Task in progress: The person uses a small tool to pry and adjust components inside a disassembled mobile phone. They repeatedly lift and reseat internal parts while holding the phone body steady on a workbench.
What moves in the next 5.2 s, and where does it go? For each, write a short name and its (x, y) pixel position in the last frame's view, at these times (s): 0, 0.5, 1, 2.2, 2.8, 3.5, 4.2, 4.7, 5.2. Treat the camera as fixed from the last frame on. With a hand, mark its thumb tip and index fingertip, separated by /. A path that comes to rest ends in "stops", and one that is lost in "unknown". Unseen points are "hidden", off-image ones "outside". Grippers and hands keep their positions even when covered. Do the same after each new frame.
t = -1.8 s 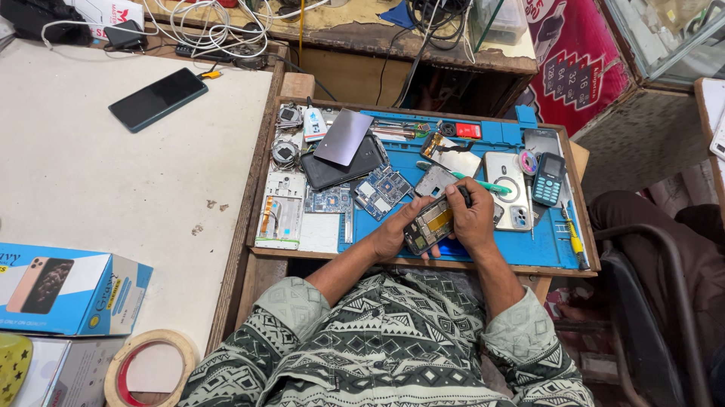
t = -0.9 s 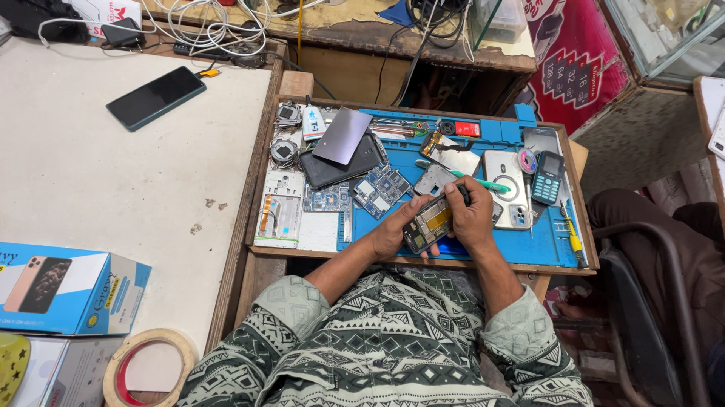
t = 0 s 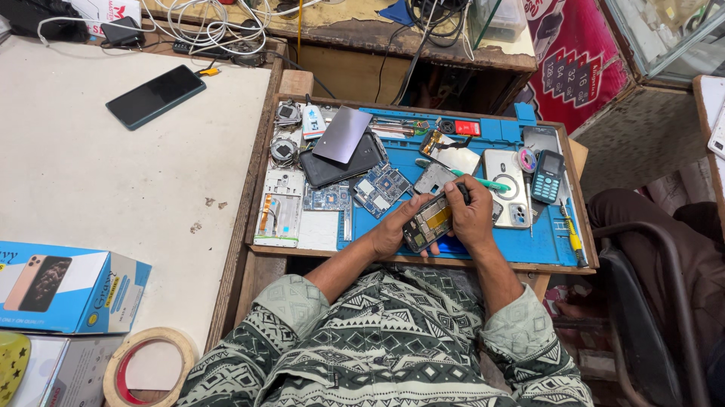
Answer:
disassembled black phone body: (432, 222) (432, 221) (431, 221) (431, 221) (431, 221) (432, 206) stops
left hand: (414, 195)/(447, 207) (414, 194)/(447, 205) (414, 194)/(448, 205) (413, 195)/(448, 205) (410, 193)/(447, 206) (413, 192)/(445, 190) stops
right hand: (447, 184)/(446, 195) (447, 184)/(445, 194) (447, 185)/(446, 194) (446, 185)/(445, 195) (446, 184)/(446, 195) (485, 174)/(479, 175) (457, 185)/(460, 179) stops

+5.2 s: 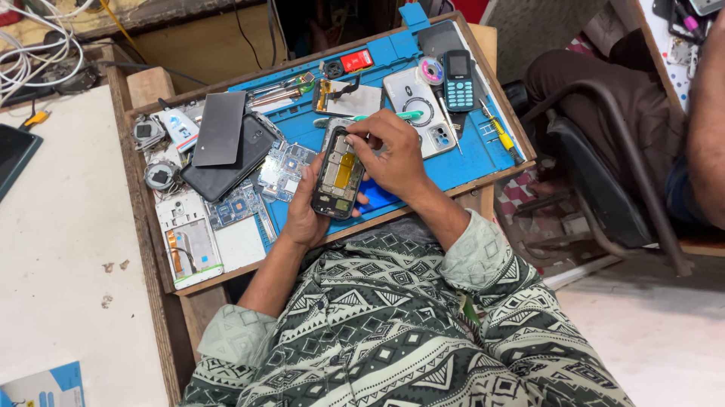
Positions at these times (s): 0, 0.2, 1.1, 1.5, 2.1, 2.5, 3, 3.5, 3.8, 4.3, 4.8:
left hand: (300, 165)/(347, 149) (301, 167)/(344, 146) (293, 168)/(349, 148) (276, 165)/(343, 149) (266, 168)/(339, 146) (268, 169)/(341, 147) (267, 169)/(341, 148) (267, 169)/(336, 142) stops
right hand: (350, 140)/(351, 129) (348, 141)/(348, 129) (347, 141)/(347, 135) (327, 176)/(327, 171) (319, 204)/(316, 199) (321, 194)/(320, 189) stops

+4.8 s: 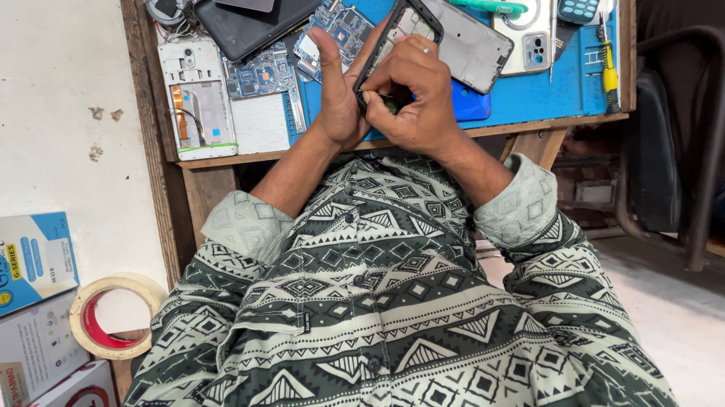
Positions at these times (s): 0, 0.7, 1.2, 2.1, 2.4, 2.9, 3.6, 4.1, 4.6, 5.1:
disassembled black phone body: (395, 54) (399, 64) (408, 67) (409, 55) (395, 56) (365, 60) (352, 53) (351, 50) (354, 51) (357, 53)
small thin metal pry tool: hidden hidden hidden hidden hidden (412, 10) (406, 25) (402, 27) (410, 28) hidden
left hand: (310, 42)/(398, 21) (315, 40)/(413, 18) (324, 41)/(422, 18) (399, 80)/(417, 16) (374, 64)/(418, 19) (349, 28)/outside (341, 23)/outside (329, 13)/outside (276, 9)/outside (283, 5)/outside
right hand: (372, 96)/(377, 92) (407, 49)/(415, 48) (446, 10)/(450, 10) (447, 8)/outside (453, 9)/outside (427, 20)/(424, 8) (421, 25)/(416, 17) (417, 33)/(406, 13) (426, 32)/(416, 18) (417, 40)/(420, 35)

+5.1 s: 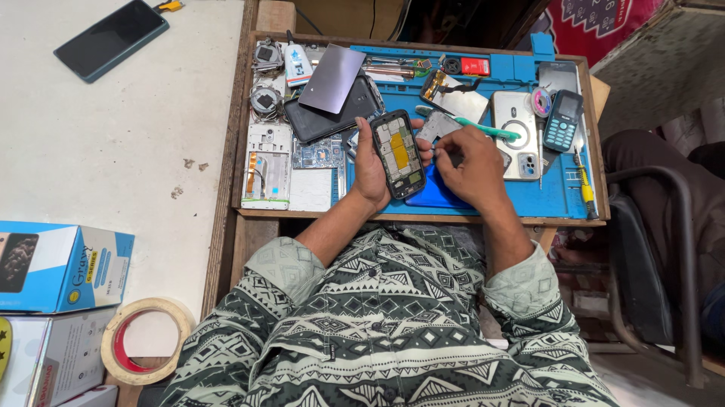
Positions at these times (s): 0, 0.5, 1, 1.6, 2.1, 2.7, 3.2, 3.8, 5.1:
left hand: (354, 119)/(419, 122) (360, 118)/(424, 124) (362, 120)/(425, 125) (361, 121)/(424, 125) (363, 122)/(424, 126) stops

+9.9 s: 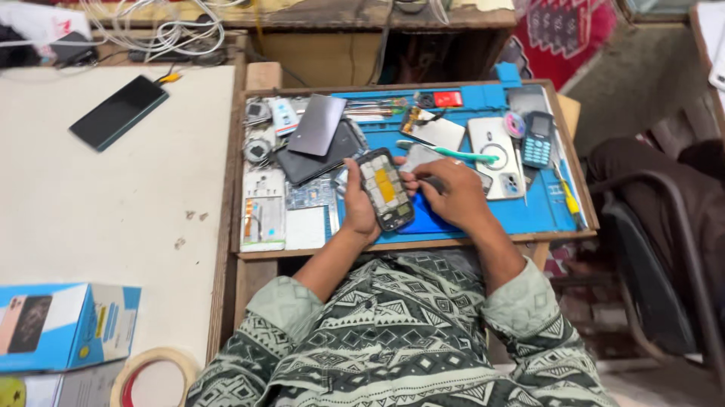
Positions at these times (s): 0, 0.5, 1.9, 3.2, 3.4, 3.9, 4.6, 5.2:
disassembled black phone body: (385, 190) (385, 188) (385, 188) (387, 188) (391, 190) (399, 193) (398, 199) (400, 201)
left hand: (343, 160)/(401, 160) (343, 159)/(401, 158) (344, 160)/(402, 159) (349, 156)/(405, 157) (360, 157)/(407, 153) (370, 160)/(412, 160) (366, 162)/(406, 167) (362, 162)/(409, 179)
right hand: (422, 185)/(419, 172) (418, 183)/(415, 169) (418, 184)/(415, 172) (426, 173)/(427, 166) (428, 166)/(429, 161) (422, 166)/(420, 153) (404, 167)/(404, 161) (402, 172)/(401, 166)

